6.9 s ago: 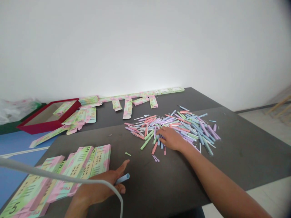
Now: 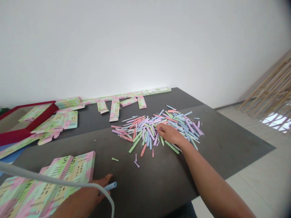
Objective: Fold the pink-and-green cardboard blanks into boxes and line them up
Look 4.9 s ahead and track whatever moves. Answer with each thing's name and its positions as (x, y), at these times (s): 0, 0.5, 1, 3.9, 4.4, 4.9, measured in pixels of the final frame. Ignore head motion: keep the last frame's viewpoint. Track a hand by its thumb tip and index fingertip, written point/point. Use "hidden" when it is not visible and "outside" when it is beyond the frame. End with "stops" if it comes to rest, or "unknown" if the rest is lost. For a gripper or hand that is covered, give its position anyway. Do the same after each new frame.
light blue pen barrel: hidden hidden (111, 188) (120, 198) (121, 199) (123, 199)
right hand: (160, 132)/(159, 133) (150, 140)/(150, 140) (148, 144)/(147, 143) (140, 115)/(141, 113) (138, 118)/(139, 115) (126, 160)/(124, 158)

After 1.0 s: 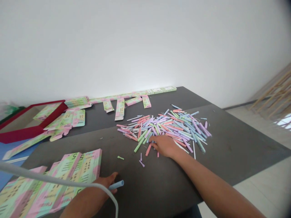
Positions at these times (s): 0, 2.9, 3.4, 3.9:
light blue pen barrel: (116, 185) (125, 196) (127, 196) (128, 197)
left hand: (114, 190)/(118, 175) (115, 208)/(125, 182) unknown
right hand: (153, 144)/(152, 143) (145, 114)/(146, 112) (143, 117)/(144, 115) (131, 158)/(130, 157)

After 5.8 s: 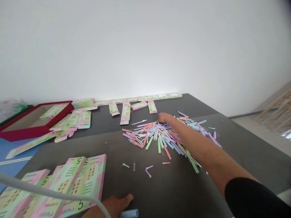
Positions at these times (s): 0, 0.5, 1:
right hand: (158, 122)/(158, 120) (158, 124)/(158, 122) (151, 127)/(152, 127)

